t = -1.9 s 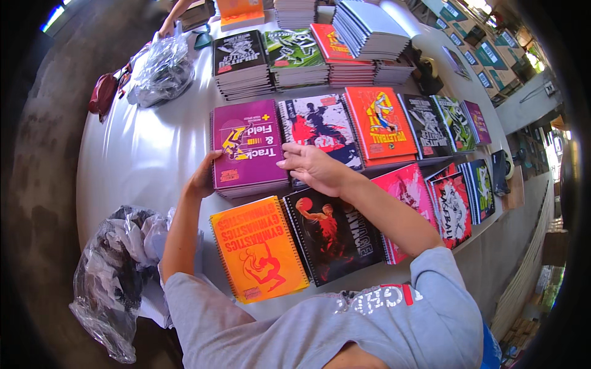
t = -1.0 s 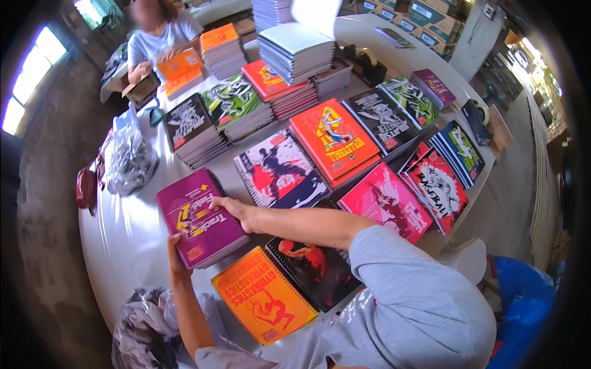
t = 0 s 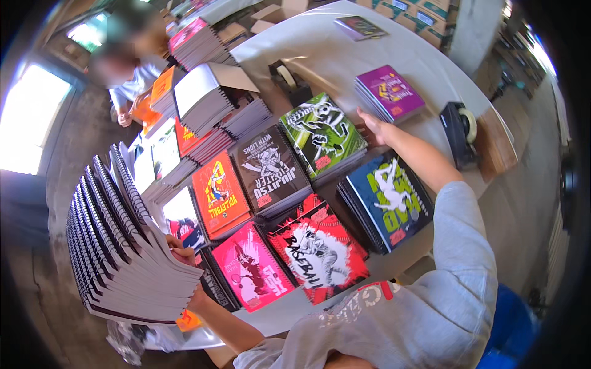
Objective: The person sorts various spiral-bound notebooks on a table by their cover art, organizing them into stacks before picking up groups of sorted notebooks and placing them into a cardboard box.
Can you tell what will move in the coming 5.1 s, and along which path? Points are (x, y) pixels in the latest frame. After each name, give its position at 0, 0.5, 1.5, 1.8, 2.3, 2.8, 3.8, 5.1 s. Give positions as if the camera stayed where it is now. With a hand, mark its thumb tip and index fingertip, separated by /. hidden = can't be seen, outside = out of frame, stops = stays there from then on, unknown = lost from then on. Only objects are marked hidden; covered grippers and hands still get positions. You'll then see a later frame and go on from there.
stack of purple Track & Field notebooks: (129, 249) (133, 285) (137, 297) (170, 246) (365, 90) (358, 111) (355, 125) (355, 125)
stack of green soccer notebooks: (322, 135) (335, 133) (314, 138) (290, 143) stops
bundle of assorted spiral notebooks: hidden hidden hidden hidden hidden hidden (424, 182) (233, 334)
left hand: (144, 268)/(146, 243) (149, 296)/(144, 265) (147, 305)/(144, 281) (158, 272)/(161, 241) (339, 108)/(345, 100) (343, 116)/(350, 115) (322, 289)/(307, 259) (218, 336)/(224, 328)
right hand: (357, 105)/(352, 127) (341, 99)/(327, 114) (313, 107)/(310, 121) (275, 82)/(246, 127) (394, 62)/(375, 71) (374, 91)/(374, 93) (442, 183)/(450, 150) (242, 326)/(240, 329)

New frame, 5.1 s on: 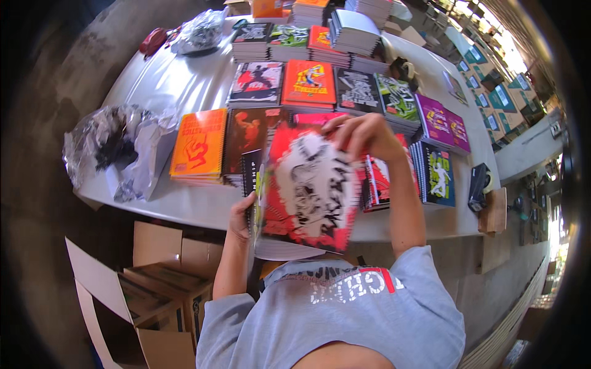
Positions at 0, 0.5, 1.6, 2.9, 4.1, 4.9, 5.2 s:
bundle of assorted spiral notebooks: (263, 198) (274, 216) (237, 238) (224, 229) (277, 167) (316, 165) (341, 144)
left hand: (239, 193)/(259, 186) (238, 215)/(254, 198) (204, 265)/(216, 239) (187, 241)/(196, 222) (228, 181)/(248, 163) (263, 176)/(288, 155) (291, 174)/(305, 156)
right hand: (354, 159)/(353, 159) (306, 163)/(283, 154) (268, 171)/(251, 156) (195, 144)/(179, 139) (314, 108)/(306, 98) (371, 113)/(364, 101) (374, 177)/(363, 164)

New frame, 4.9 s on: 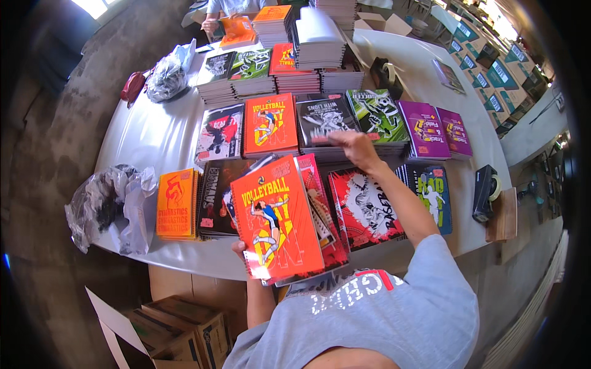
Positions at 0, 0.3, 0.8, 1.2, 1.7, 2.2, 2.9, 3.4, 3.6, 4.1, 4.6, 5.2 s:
bundle of assorted spiral notebooks: (280, 220) (295, 200) (311, 199) (346, 207) (357, 197) (374, 190) (355, 187) (457, 143) (485, 128) (451, 124) stops
bundle of assorted spiral notebooks: hidden hidden hidden hidden hidden hidden hidden hidden hidden hidden (427, 201) (355, 224)
left hand: (224, 242)/(252, 211) (251, 236)/(271, 208) (284, 232)/(296, 198) (320, 221)/(332, 193) (327, 226)/(338, 196) (333, 214)/(349, 180) (352, 216)/(342, 200) (458, 124)/(429, 102) (487, 103)/(463, 71) (401, 138)/(369, 115) (360, 227)/(335, 214) (327, 235)/(344, 216)
right hand: (341, 143)/(331, 132) (329, 240)/(312, 230) (398, 122)/(396, 114) (415, 142)/(405, 117) (464, 144)/(470, 124) (411, 183)/(395, 156) (380, 219)/(389, 172) (474, 159)/(470, 143) (487, 138)/(485, 132) (453, 125)/(455, 141) (462, 169)/(466, 142) (387, 289)/(381, 252)

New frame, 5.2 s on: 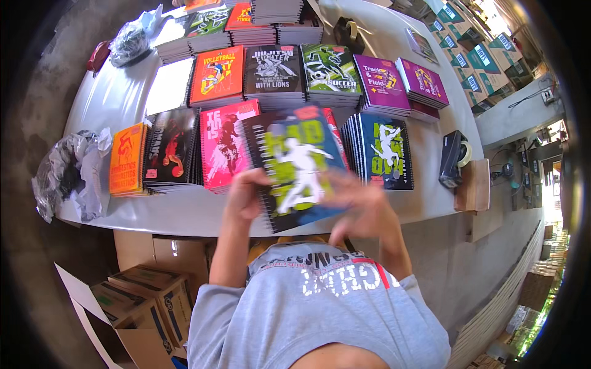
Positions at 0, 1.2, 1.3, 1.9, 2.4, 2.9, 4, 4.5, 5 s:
bundle of assorted spiral notebooks: (297, 168) (193, 220) (191, 224) (196, 257) (185, 254) (197, 245) (180, 174) (202, 162) (240, 155)
left hand: (262, 176)/(283, 158) (162, 258)/(178, 234) (169, 258)/(182, 235) (181, 285)/(176, 262) (185, 289)/(167, 265) (176, 269)/(170, 234) (160, 213)/(161, 183) (173, 197)/(183, 161) (201, 179)/(217, 145)
right hand: (331, 241)/(320, 195) (208, 254)/(194, 249) (210, 266)/(199, 258) (180, 246)/(162, 241) (140, 193)/(133, 183) (153, 145)/(154, 131) (214, 97)/(208, 84) (232, 128)/(226, 111) (295, 69)/(284, 61)

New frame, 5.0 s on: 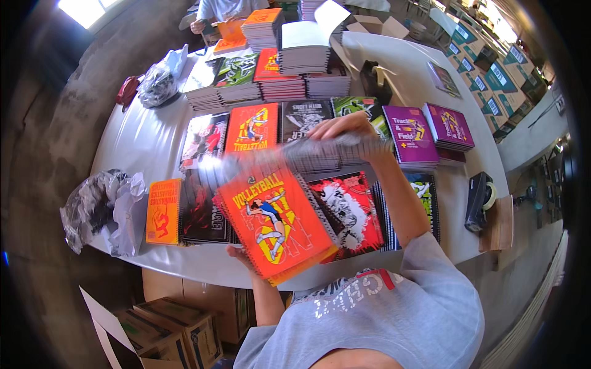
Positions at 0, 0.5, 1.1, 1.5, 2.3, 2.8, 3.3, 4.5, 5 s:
bundle of assorted spiral notebooks: (275, 220) (326, 236) (347, 219) (380, 237) (422, 208) (407, 184) (464, 117) (455, 120) (455, 120)
bundle of assorted spiral notebooks: hidden hidden hidden hidden hidden hidden (426, 201) (415, 206) (282, 257)
left hand: (239, 247)/(252, 210) (288, 257)/(302, 228) (319, 252)/(326, 213) (350, 247)/(357, 214) (419, 208)/(383, 165) (414, 220)/(395, 193) (457, 119)/(430, 111) (309, 212)/(290, 185) (231, 283)/(253, 262)
right hand: (328, 144)/(317, 137) (373, 142)/(367, 126) (406, 159)/(404, 136) (453, 148)/(454, 145) (437, 218)/(449, 163) (426, 213)/(434, 171) (480, 126)/(473, 118) (440, 228)/(437, 218) (351, 244)/(329, 222)

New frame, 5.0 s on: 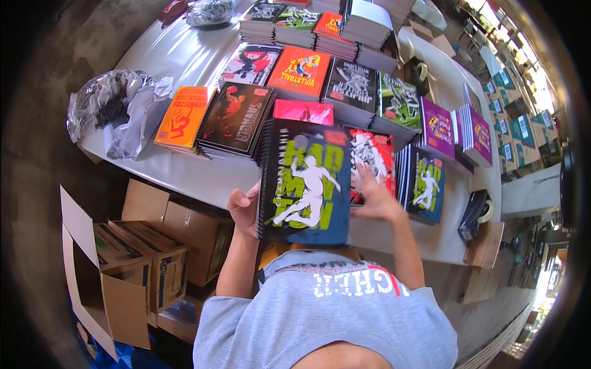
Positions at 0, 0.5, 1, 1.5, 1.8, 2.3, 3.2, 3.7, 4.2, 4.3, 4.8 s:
bundle of assorted spiral notebooks: (306, 182) (285, 206) (237, 217) (229, 221) (216, 225) (212, 224) (206, 201) (219, 156) (215, 165) (236, 169) (282, 166)
left hand: (246, 193)/(280, 175) (232, 182)/(271, 178) (204, 224)/(220, 208) (204, 247)/(212, 216) (190, 239)/(195, 221) (191, 247)/(195, 231) (173, 213)/(179, 189) (194, 189)/(207, 158) (194, 194)/(204, 166) (198, 189)/(213, 163) (238, 176)/(267, 155)
right hand: (366, 197)/(356, 166) (351, 194)/(343, 182) (300, 159)/(291, 140) (222, 144)/(209, 128) (218, 197)/(206, 193) (175, 152)/(161, 144) (244, 80)/(246, 70) (240, 177)/(236, 168) (304, 65)/(301, 58) (301, 71)/(292, 60) (357, 106)/(350, 90)

